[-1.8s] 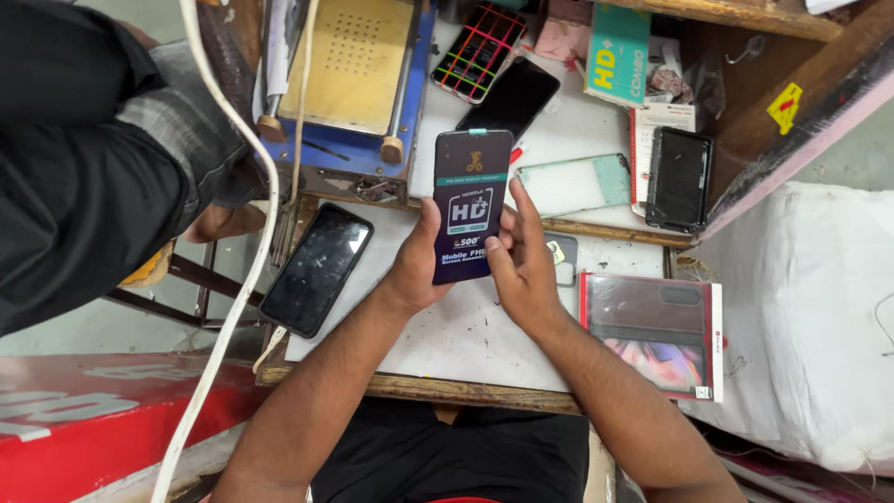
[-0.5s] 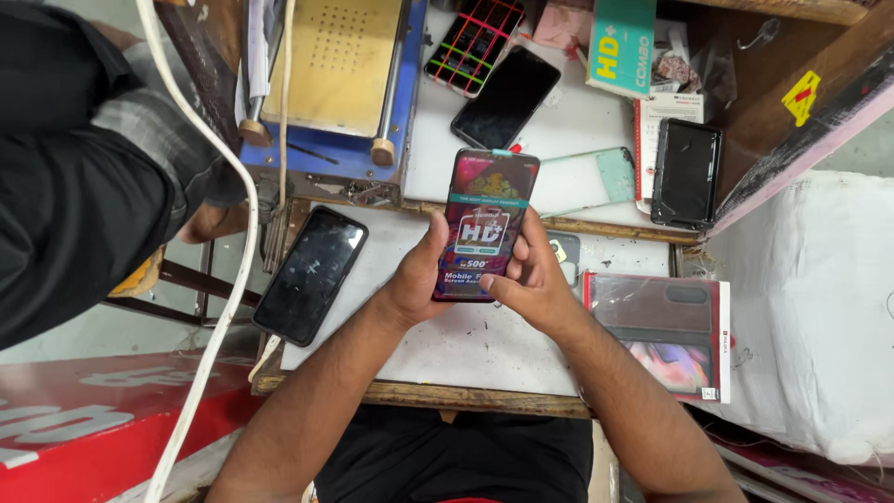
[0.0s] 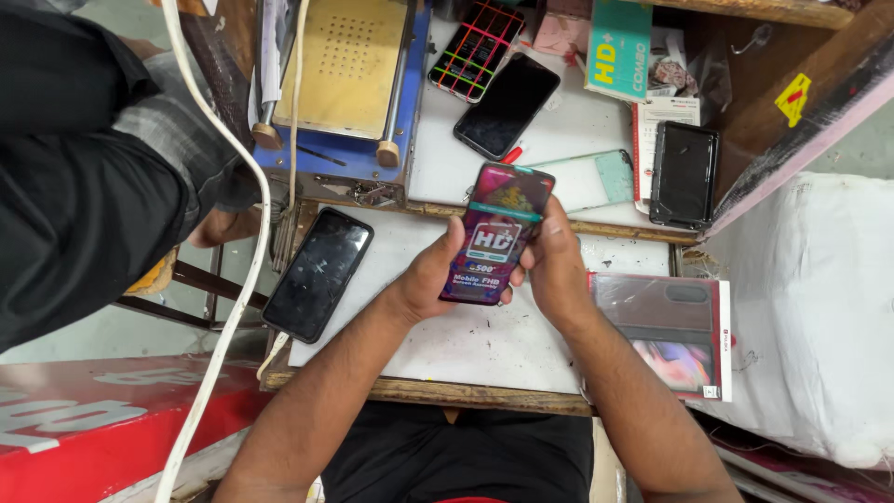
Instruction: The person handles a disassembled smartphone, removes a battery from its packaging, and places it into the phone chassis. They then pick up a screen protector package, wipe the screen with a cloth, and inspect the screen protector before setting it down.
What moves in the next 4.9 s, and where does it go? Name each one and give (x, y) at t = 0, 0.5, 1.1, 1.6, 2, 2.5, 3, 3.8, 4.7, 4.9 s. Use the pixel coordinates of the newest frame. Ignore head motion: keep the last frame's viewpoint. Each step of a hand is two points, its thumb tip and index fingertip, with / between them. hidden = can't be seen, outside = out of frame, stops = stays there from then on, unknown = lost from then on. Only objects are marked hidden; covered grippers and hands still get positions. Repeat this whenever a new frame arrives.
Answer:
opened smartphone with HD+ screen film: (494, 233) (483, 223) (495, 234) (478, 217) (480, 220) (500, 235) (495, 231) (480, 220) (495, 232) (492, 230)
left hand: (451, 215)/(526, 229) (435, 205)/(510, 219) (454, 215)/(524, 228) (429, 203)/(508, 216) (431, 208)/(512, 222) (459, 232)/(515, 242) (450, 219)/(520, 236) (429, 205)/(508, 216) (449, 218)/(520, 234) (445, 215)/(517, 227)
right hand: (553, 215)/(512, 199) (483, 274)/(509, 184) (576, 203)/(542, 171) (471, 269)/(519, 184) (482, 268)/(522, 189) (497, 247)/(521, 197) (487, 257)/(534, 190) (503, 280)/(527, 182) (490, 263)/(528, 181) (488, 272)/(535, 177)

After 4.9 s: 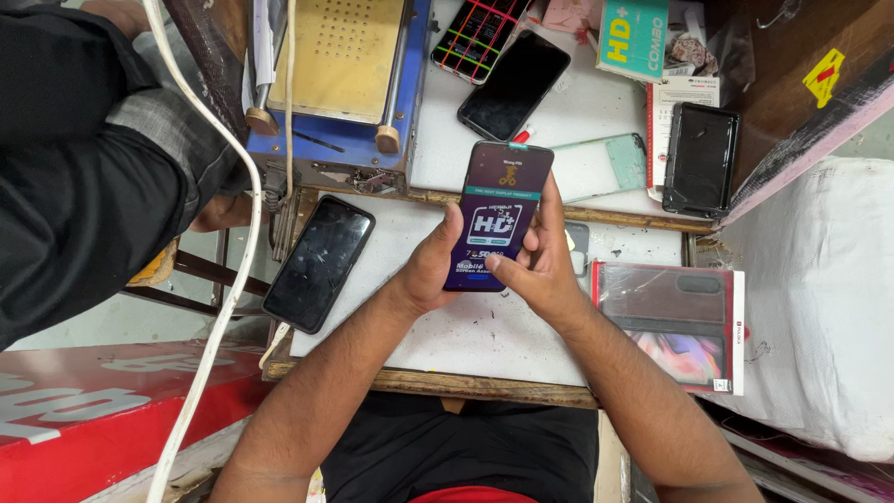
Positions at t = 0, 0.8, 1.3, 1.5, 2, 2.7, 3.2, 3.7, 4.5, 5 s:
right hand: (492, 261)/(542, 162) (497, 272)/(547, 164) (507, 238)/(518, 182) (512, 232)/(510, 195) (499, 252)/(513, 188) (489, 268)/(538, 163) (517, 269)/(540, 161) (512, 270)/(548, 160) (500, 254)/(549, 172) (494, 273)/(532, 169)

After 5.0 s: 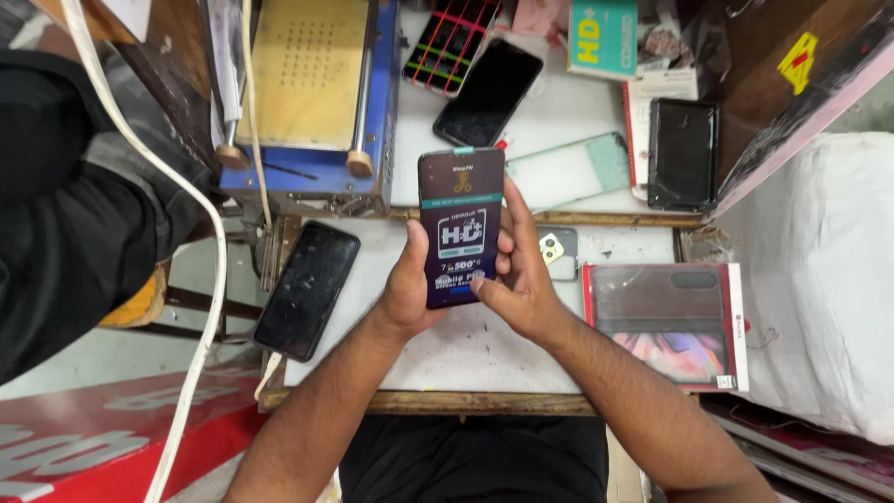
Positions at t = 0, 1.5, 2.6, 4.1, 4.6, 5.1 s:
opened smartphone with HD+ screen film: (461, 228) (465, 227) (465, 228) (480, 237) (474, 235) (468, 228)
left hand: (406, 219)/(497, 231) (412, 226)/(501, 230) (408, 222)/(498, 234) (429, 240)/(510, 246) (417, 229)/(507, 242) (410, 220)/(497, 231)
right hand: (481, 287)/(510, 179) (466, 279)/(513, 184) (493, 289)/(518, 179) (465, 278)/(529, 185) (476, 275)/(523, 184) (493, 285)/(519, 177)

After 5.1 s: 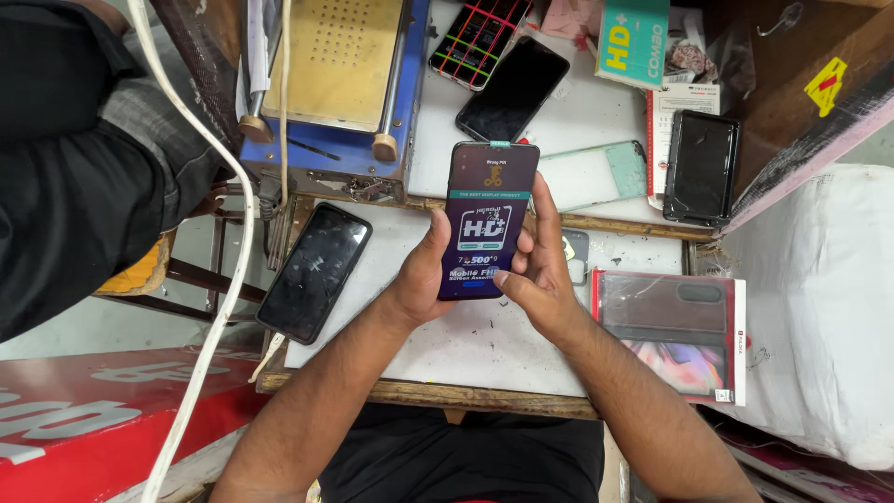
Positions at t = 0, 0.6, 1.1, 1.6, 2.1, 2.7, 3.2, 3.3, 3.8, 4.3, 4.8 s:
opened smartphone with HD+ screen film: (486, 222) (497, 231) (466, 207) (472, 213) stops
red-edged clear case package: (668, 335) (668, 335) (668, 335) (668, 335) (668, 335) (668, 335) (668, 335) (668, 335) (668, 335) (659, 341) (687, 333)
left hand: (432, 209)/(516, 227) (446, 217)/(523, 232) (407, 197)/(500, 220) (417, 205)/(505, 216) (430, 206)/(512, 218) (430, 193)/(507, 209) (428, 191)/(510, 201) (428, 189)/(512, 200) (423, 189)/(506, 193) (429, 201)/(507, 206) (432, 196)/(504, 200)
right hand: (505, 282)/(540, 176) (507, 261)/(542, 176) (477, 295)/(529, 185) (471, 286)/(528, 189) (484, 268)/(539, 182) (562, 233)/(520, 222) (531, 237)/(537, 212) (522, 240)/(529, 216) (741, 303)/(736, 283) (706, 349)/(784, 315) (766, 329)/(770, 297)

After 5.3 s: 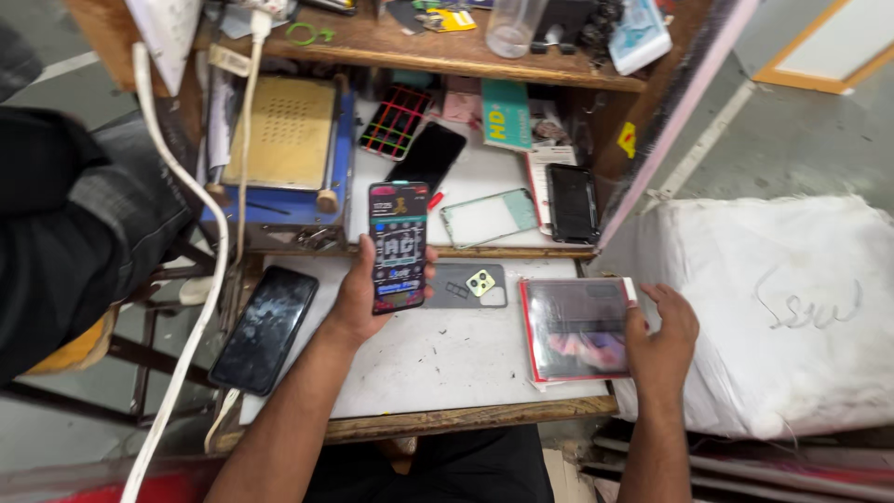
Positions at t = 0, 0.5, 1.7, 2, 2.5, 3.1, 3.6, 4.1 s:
opened smartphone with HD+ screen film: (398, 247) (401, 247) (421, 268) (425, 270) (425, 271) (432, 253) (446, 254) (445, 261)
left hand: (361, 232)/(419, 231) (366, 227)/(429, 230) (384, 251)/(446, 267) (387, 255)/(445, 269) (389, 254)/(448, 265) (451, 287)/(432, 230) (444, 282)/(421, 225) (406, 261)/(422, 252)
right hand: (634, 302)/(641, 285) (474, 233)/(457, 233) (428, 303)/(423, 256) (430, 300)/(424, 277) (460, 263)/(429, 283) (468, 283)/(437, 252) (449, 271)/(439, 265) (462, 267)/(457, 262)

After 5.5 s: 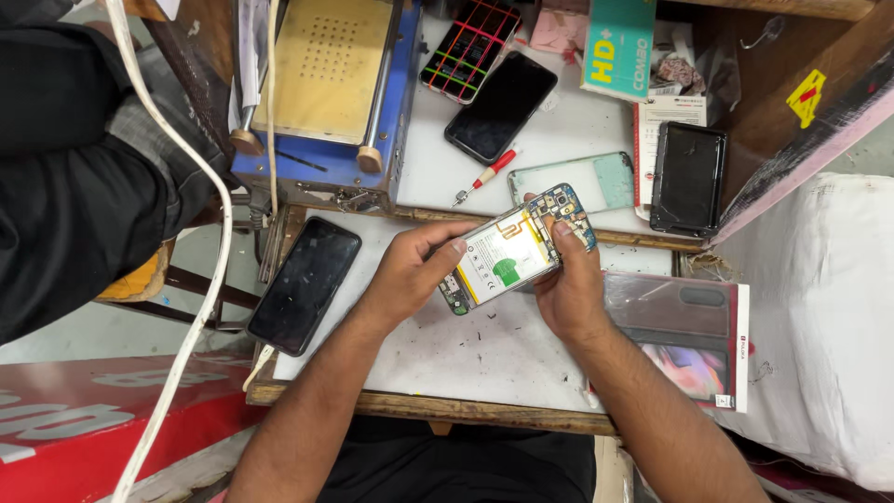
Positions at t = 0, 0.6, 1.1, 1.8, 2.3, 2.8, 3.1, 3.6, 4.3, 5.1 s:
opened smartphone with HD+ screen film: (514, 249) (520, 245) (516, 245) (516, 246) (518, 243) (522, 242) (531, 240) (532, 241) (541, 236) (541, 233)
left hand: (462, 245)/(479, 229) (466, 251)/(487, 219) (464, 268)/(486, 216) (465, 254)/(486, 216) (465, 238)/(488, 216) (435, 214)/(462, 218) (370, 196)/(381, 247) (355, 198)/(380, 252) (457, 233)/(465, 218) (452, 235)/(464, 220)
right hand: (561, 225)/(535, 201) (572, 218)/(538, 197) (567, 218)/(534, 199) (567, 220)/(537, 200) (570, 217)/(537, 199) (577, 218)/(549, 198) (585, 217)/(554, 193) (586, 214)/(555, 193) (598, 212)/(566, 189) (598, 216)/(575, 195)

